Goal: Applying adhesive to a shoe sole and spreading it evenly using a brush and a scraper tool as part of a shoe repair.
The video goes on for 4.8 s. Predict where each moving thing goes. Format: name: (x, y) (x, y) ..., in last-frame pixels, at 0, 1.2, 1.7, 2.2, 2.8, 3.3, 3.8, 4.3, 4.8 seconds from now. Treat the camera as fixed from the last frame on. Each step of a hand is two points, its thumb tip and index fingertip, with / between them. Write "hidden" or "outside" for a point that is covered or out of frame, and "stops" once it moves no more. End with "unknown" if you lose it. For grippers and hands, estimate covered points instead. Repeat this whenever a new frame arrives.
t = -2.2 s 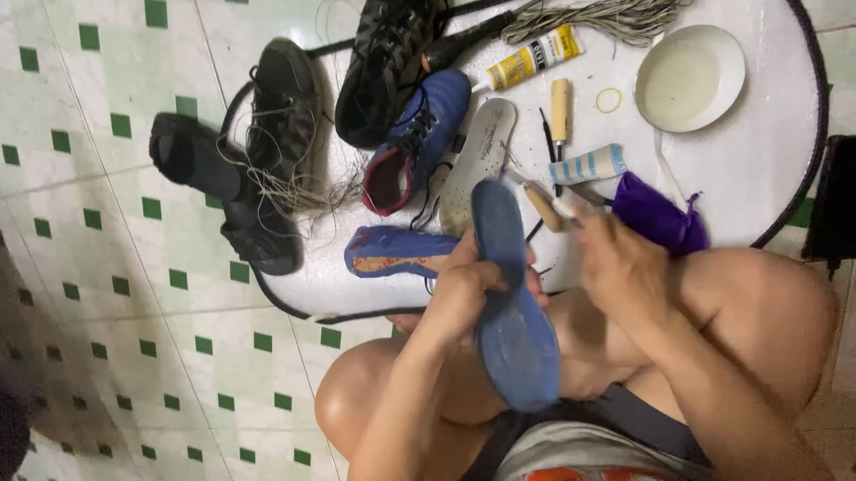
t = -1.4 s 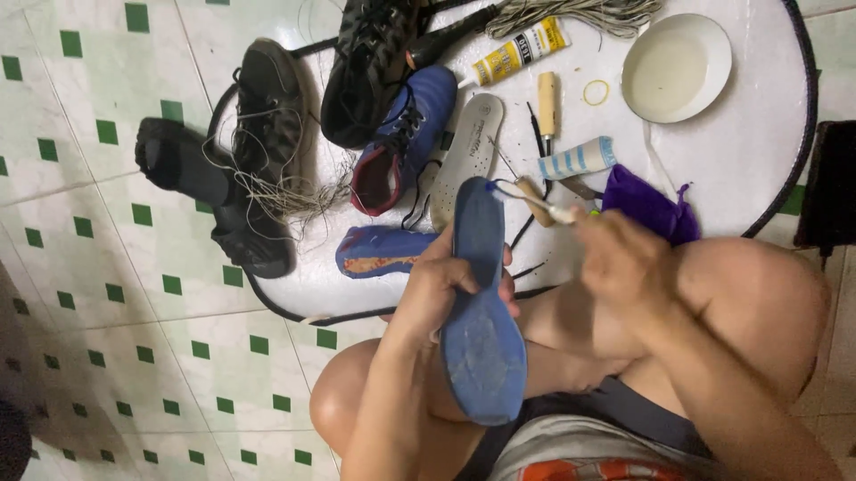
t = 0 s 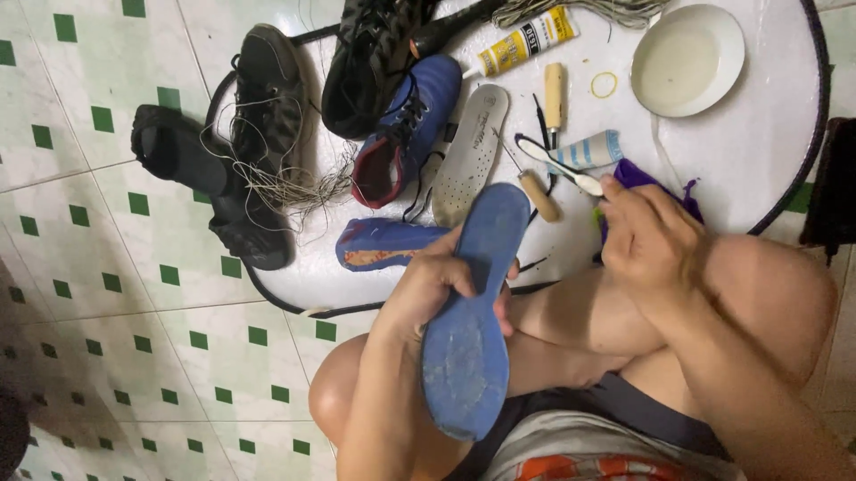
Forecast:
blue and white toothbrush: (583, 182) (564, 210) (577, 222) (577, 240) (531, 256) (607, 131) (579, 130) stops
brown sandpaper piece with blue-striped back: (586, 151) (586, 151) (586, 151) (586, 151) (586, 151) (586, 151) (553, 151) (557, 176) (532, 181)
left hand: (490, 295)/(524, 221) (474, 295)/(515, 237) (464, 280)/(499, 234) (463, 298)/(502, 255) (473, 294)/(507, 257) (481, 292)/(515, 236) (479, 269)/(516, 239) (461, 224)/(514, 311) (483, 244)/(529, 298)
right hand: (620, 197)/(603, 186) (618, 216)/(583, 199) (624, 216)/(608, 208) (609, 216)/(621, 238) (580, 262)/(554, 252) (644, 152)/(637, 142) (564, 181)/(554, 129) (593, 153)/(567, 161) (502, 194)/(508, 205)

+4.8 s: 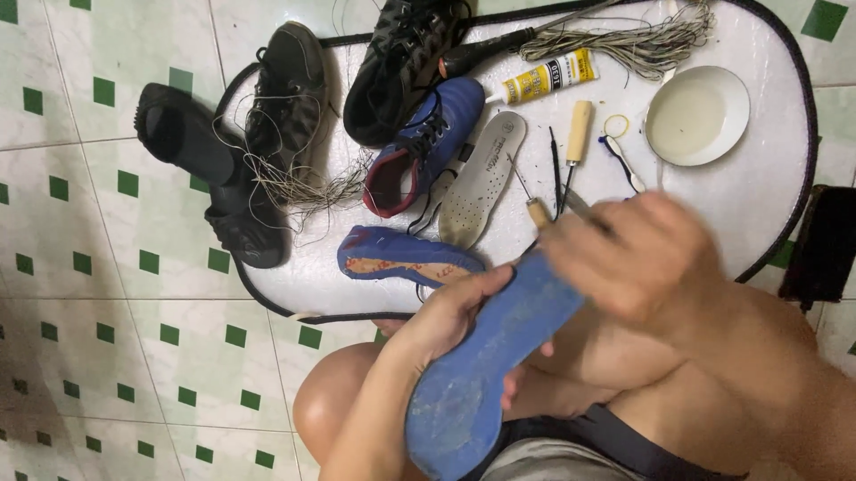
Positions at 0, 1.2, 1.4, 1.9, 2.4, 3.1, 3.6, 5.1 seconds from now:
blue shoe sole: (490, 353) (464, 326) (464, 325) (458, 320) (463, 328) (478, 358) (485, 356) (494, 352)
brown sandpaper piece with blue-striped back: (588, 218) hidden hidden (591, 206) (596, 208) (614, 229) hidden (595, 195)
left hand: (511, 272)/(552, 331) (466, 233)/(494, 289) (478, 238)/(497, 281) (477, 232)/(497, 276) (471, 236)/(496, 282) (497, 260)/(539, 339) (507, 267)/(534, 253) (516, 272)/(545, 257)
right hand: (542, 225)/(548, 237) (578, 200)/(561, 186) (551, 178)/(566, 173) (599, 193)/(614, 209) (623, 201)/(615, 216) (594, 224)/(607, 221) (533, 246)/(538, 259) (599, 223)/(537, 199)

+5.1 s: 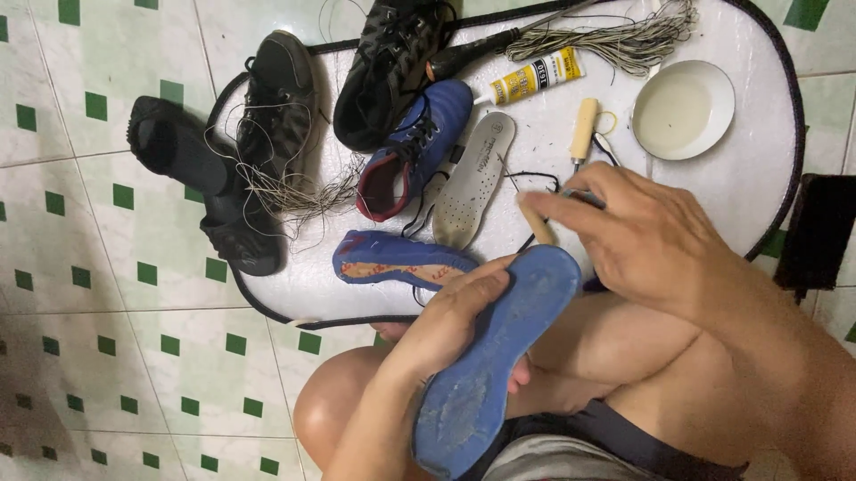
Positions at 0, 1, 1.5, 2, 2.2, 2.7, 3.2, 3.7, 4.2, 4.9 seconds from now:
blue shoe sole: (491, 358) (484, 352) (486, 349) (489, 354) (493, 354) (490, 343) (496, 340) (491, 331) (494, 339) (497, 334)
brown sandpaper piece with blue-striped back: (583, 198) hidden hidden hidden hidden hidden hidden (588, 266) hidden hidden
left hand: (509, 277)/(539, 260) (499, 272)/(535, 261) (506, 273)/(538, 267) (507, 272)/(544, 270) (515, 279)/(549, 270) (506, 265)/(543, 255) (503, 266)/(537, 246) (511, 266)/(535, 232) (505, 263)/(539, 237) (500, 254)/(540, 232)
right hand: (592, 224)/(528, 202) (572, 239)/(549, 240) (526, 262)/(525, 260) (538, 256)/(538, 249) (542, 249)/(549, 243) (536, 277)/(528, 259) (602, 225)/(557, 234) (567, 246)/(555, 234) (548, 215)/(561, 220) (543, 218)/(552, 221)

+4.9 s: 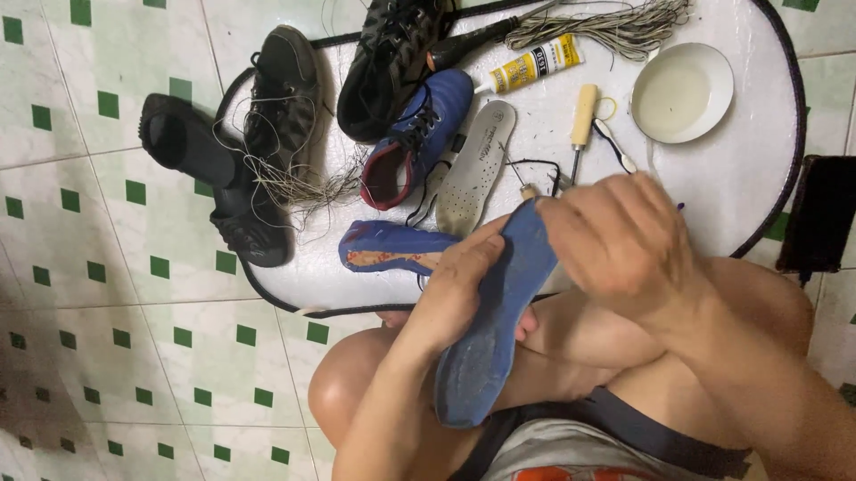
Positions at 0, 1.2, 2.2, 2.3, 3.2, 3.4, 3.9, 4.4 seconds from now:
left hand: (498, 238)/(537, 218) (517, 252)/(554, 231) (517, 256)/(554, 234) (522, 253)/(559, 231) (524, 257)/(555, 237) (526, 248)/(560, 233) stops
right hand: (538, 202)/(548, 205) (559, 227)/(565, 231) (583, 222)/(579, 225) (552, 214)/(559, 234) (596, 222)/(597, 226) (567, 240)/(565, 247) (581, 205)/(558, 196) (573, 225)/(565, 223)

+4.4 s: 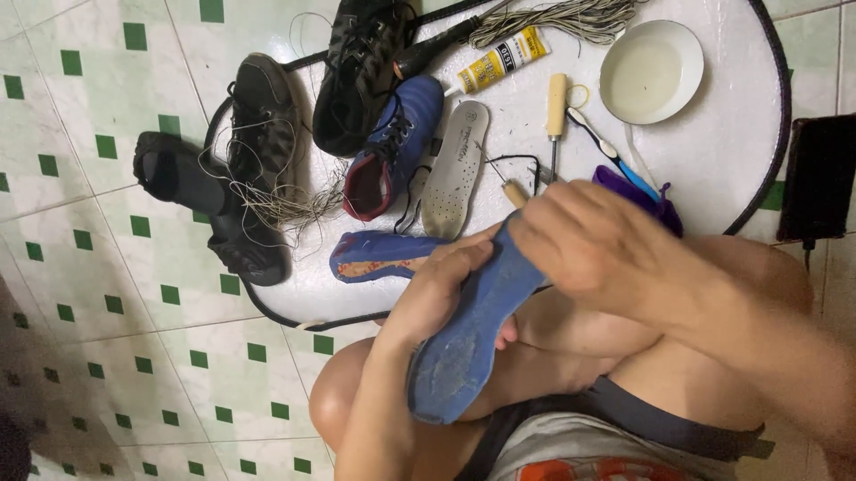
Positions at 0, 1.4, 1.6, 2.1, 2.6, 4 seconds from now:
blue shoe sole: (475, 319) (472, 315) (472, 319) (474, 315) (473, 321) (477, 250)
left hand: (488, 247)/(524, 229) (485, 238)/(522, 221) (482, 248)/(519, 225) (480, 245)/(519, 228) (490, 242)/(528, 242) (519, 235)/(488, 204)
right hand: (531, 219)/(522, 218) (517, 239)/(520, 229) (558, 205)/(556, 214) (576, 179)/(571, 186) (506, 240)/(507, 231) (551, 234)/(540, 231)

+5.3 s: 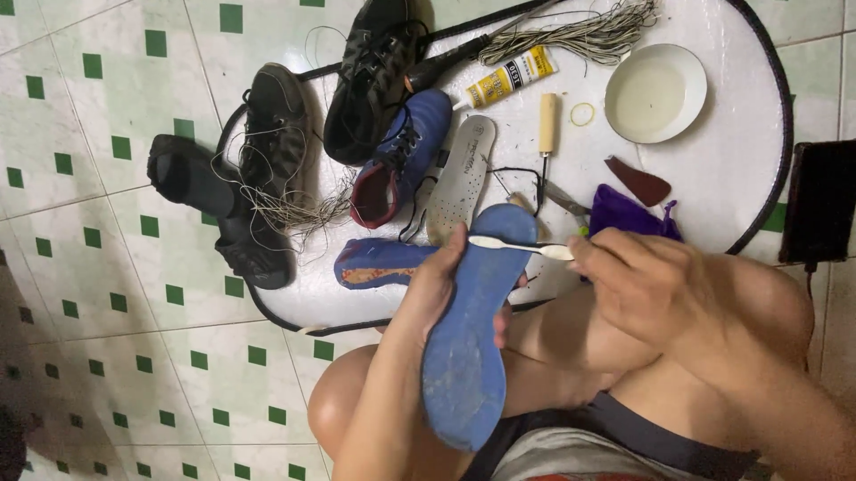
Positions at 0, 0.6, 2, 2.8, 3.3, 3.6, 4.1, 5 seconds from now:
blue and white toothbrush: (551, 251) (551, 248) (598, 242) (590, 234) (557, 269) (538, 253) (620, 220) (597, 229)
left hand: (460, 222)/(525, 286) (460, 229)/(522, 296) (451, 223)/(501, 283) (463, 229)/(499, 297) (466, 227)/(502, 308) (452, 212)/(501, 290) (457, 216)/(503, 289) (450, 213)/(496, 270)
right hand: (591, 243)/(570, 245) (579, 235)/(590, 247) (624, 243)/(633, 265) (605, 236)/(614, 234) (621, 278)/(592, 271) (575, 251)/(568, 253) (660, 254)/(653, 242) (640, 263)/(631, 230)

